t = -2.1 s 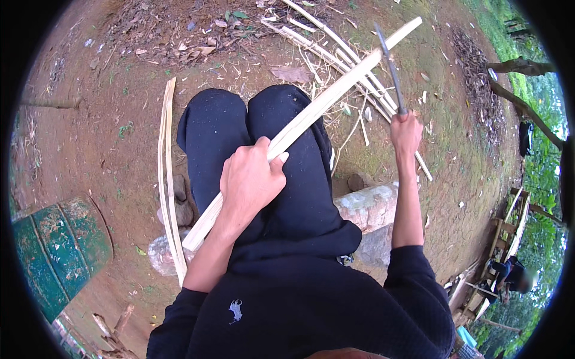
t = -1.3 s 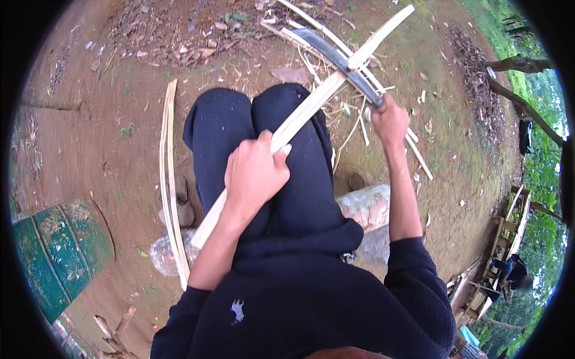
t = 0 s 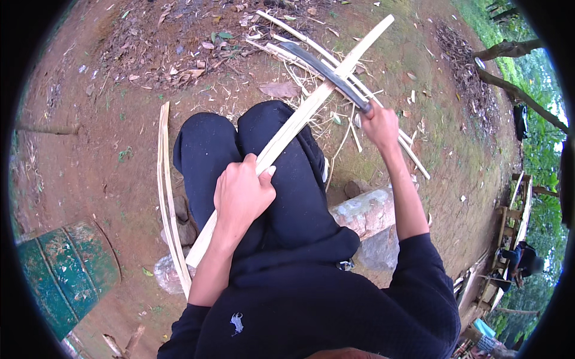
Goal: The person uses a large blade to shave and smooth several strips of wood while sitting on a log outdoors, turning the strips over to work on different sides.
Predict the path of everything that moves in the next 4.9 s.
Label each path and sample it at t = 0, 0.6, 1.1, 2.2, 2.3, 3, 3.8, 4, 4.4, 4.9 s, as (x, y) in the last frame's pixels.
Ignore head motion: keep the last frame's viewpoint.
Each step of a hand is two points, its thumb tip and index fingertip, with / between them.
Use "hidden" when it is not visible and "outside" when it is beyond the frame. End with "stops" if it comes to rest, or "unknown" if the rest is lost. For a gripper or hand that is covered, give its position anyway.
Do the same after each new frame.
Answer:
machete with reddish handle: (334, 78) (391, 59) (337, 84) (416, 100) (414, 101) (388, 110) (315, 107) (300, 109) (320, 103) (314, 99)
long pale wood strip: (286, 134) (289, 138) (290, 134) (275, 147) (272, 151) (272, 162) (292, 156) (290, 158) (288, 161) (285, 156)
left hand: (265, 171)/(253, 174) (266, 175)/(254, 174) (266, 175)/(254, 176) (204, 227)/(192, 232) (199, 228)/(188, 235) (299, 156)/(281, 140) (327, 142)/(319, 138) (326, 141)/(319, 142) (324, 140)/(315, 142) (319, 139)/(312, 139)
right hand: (366, 109)/(368, 109) (394, 91)/(394, 96) (376, 110)/(377, 111) (391, 129)/(398, 137) (389, 132)/(396, 140) (364, 156)/(368, 163) (350, 153)/(356, 156) (349, 146)/(353, 145) (362, 137)/(367, 136) (349, 139)/(352, 141)

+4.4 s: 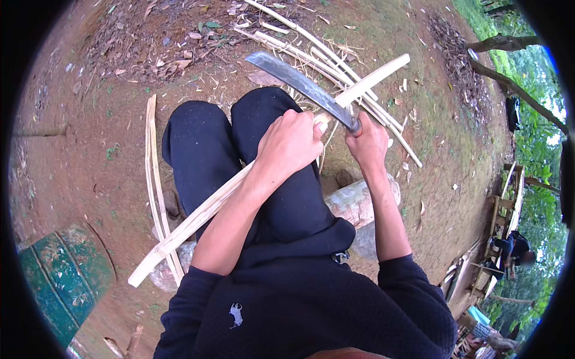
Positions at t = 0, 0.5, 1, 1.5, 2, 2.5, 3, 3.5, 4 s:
machete with reddish handle: (311, 91) (304, 87) (291, 99) (397, 73) (302, 103) (299, 102) (302, 107) (296, 101) (304, 108)
long pale wood strip: (279, 151) (275, 146) (276, 148) (274, 145) (275, 149) (274, 145) (274, 148) (272, 143) (265, 153)
left hand: (316, 129)/(306, 131) (311, 127)/(303, 128) (313, 132)/(312, 123) (305, 132)/(300, 130) (305, 130)/(299, 131) (300, 126)/(293, 131) (304, 131)/(303, 127) (301, 127)/(298, 125) (299, 130)/(296, 126)
right hand: (354, 125)/(359, 124) (341, 127)/(344, 130) (337, 130)/(344, 128) (399, 114)/(402, 117) (349, 131)/(353, 132) (343, 135)/(347, 132) (347, 132)/(352, 130) (344, 131)/(348, 131) (349, 126)/(352, 120)

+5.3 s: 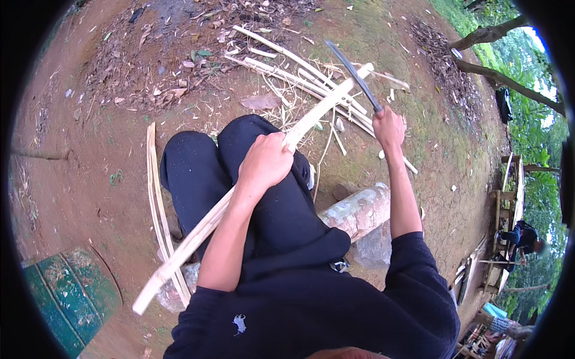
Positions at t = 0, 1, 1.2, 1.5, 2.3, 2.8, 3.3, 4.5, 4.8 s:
machete with reddish handle: (358, 80) (351, 77) (337, 111) (362, 105) (383, 119) (358, 118) (376, 110) (390, 125) (383, 113)
long pale wood strip: (263, 165) (263, 164) (265, 171) (263, 164) (244, 194) (244, 207) (164, 164) (195, 162) (221, 172)
left hand: (288, 147)/(282, 151) (287, 148)/(283, 153) (281, 162)/(277, 169) (276, 157)/(277, 164) (228, 155)/(227, 149) (189, 258)/(184, 263) (167, 173)/(177, 163) (282, 131)/(275, 136) (280, 140)/(282, 141)
right hand: (379, 114)/(380, 116) (375, 111)/(377, 114) (381, 116)/(383, 118) (376, 128)/(379, 132) (363, 156)/(372, 163) (338, 150)/(345, 158) (348, 147)/(356, 163) (383, 131)/(371, 137) (377, 119)/(369, 128)

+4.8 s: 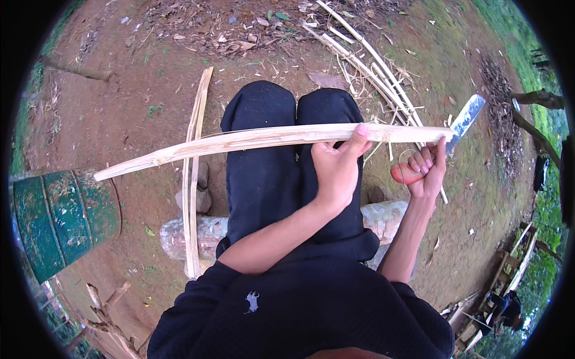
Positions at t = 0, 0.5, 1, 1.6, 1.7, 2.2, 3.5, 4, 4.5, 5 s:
machete with reddish handle: (451, 137) (462, 135) (462, 129) (458, 129) (459, 125) (457, 123) (348, 124) (403, 106) (334, 116) (354, 110)
long pale wood strip: (283, 136) (274, 136) (270, 138) (265, 137) (265, 137) (277, 135) (307, 143) (306, 143) (313, 140) (313, 144)
left hand: (362, 126)/(361, 127) (279, 138)/(278, 129) (232, 109)/(230, 113) (384, 84)/(379, 86) (425, 120)/(424, 111) (258, 112)/(232, 95) (335, 129)/(323, 137) (329, 131)/(320, 136) (334, 130)/(327, 136) (337, 128)/(329, 134)
right hand: (443, 141)/(435, 146) (447, 130)/(444, 139) (445, 126)/(444, 137) (440, 125)/(439, 134) (436, 120)/(436, 127) (440, 120)/(441, 128) (380, 157)/(385, 156) (406, 151)/(407, 156) (374, 149)/(381, 148) (391, 141)/(399, 140)

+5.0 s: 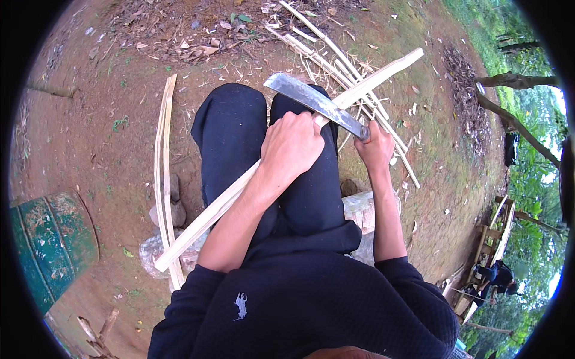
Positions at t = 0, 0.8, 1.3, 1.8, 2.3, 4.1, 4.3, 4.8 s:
machete with reddish handle: (323, 107) (335, 104) (368, 92) (368, 94) (385, 95) (345, 115) (435, 139) (409, 138)
long pale wood strip: (287, 144) (288, 146) (282, 138) (288, 139) (285, 135) (303, 132) (309, 129) (310, 130)
left hand: (311, 126)/(303, 132) (301, 134)/(295, 140) (294, 130)/(287, 132) (290, 136)/(283, 141) (290, 131)/(282, 135) (285, 118)/(272, 145) (287, 118)/(276, 145) (304, 122)/(279, 144)
right hand: (362, 134)/(370, 133) (370, 132)/(376, 132) (388, 129)/(391, 132) (383, 129)/(389, 131) (397, 120)/(401, 121) (383, 136)/(384, 135) (429, 156)/(428, 162) (385, 167)/(384, 179)

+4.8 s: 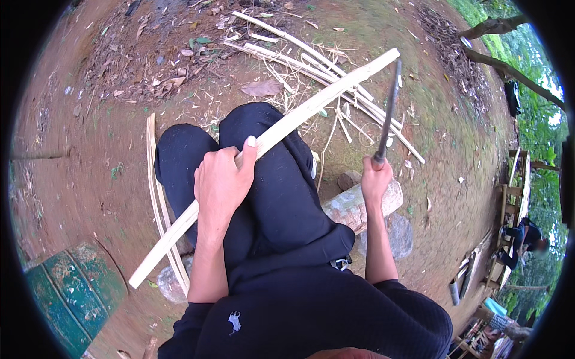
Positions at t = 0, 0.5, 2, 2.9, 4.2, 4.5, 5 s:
machete with reddish handle: (389, 117) (279, 123) (285, 114) (260, 115) (283, 105) (306, 89) (415, 84)
long pale wood strip: (262, 144) (240, 158) stops
left hand: (250, 140)/(238, 166) (238, 147)/(226, 171) (243, 140)/(237, 164) (243, 140)/(237, 163) (238, 143)/(231, 166) (239, 140)/(232, 163) (242, 146)/(232, 167)
right hand: (369, 156)/(372, 168) (325, 154)/(332, 154) (338, 126)/(343, 132) (321, 113)/(327, 117) (334, 113)/(340, 115) (350, 106)/(356, 107) (413, 100)/(414, 108)

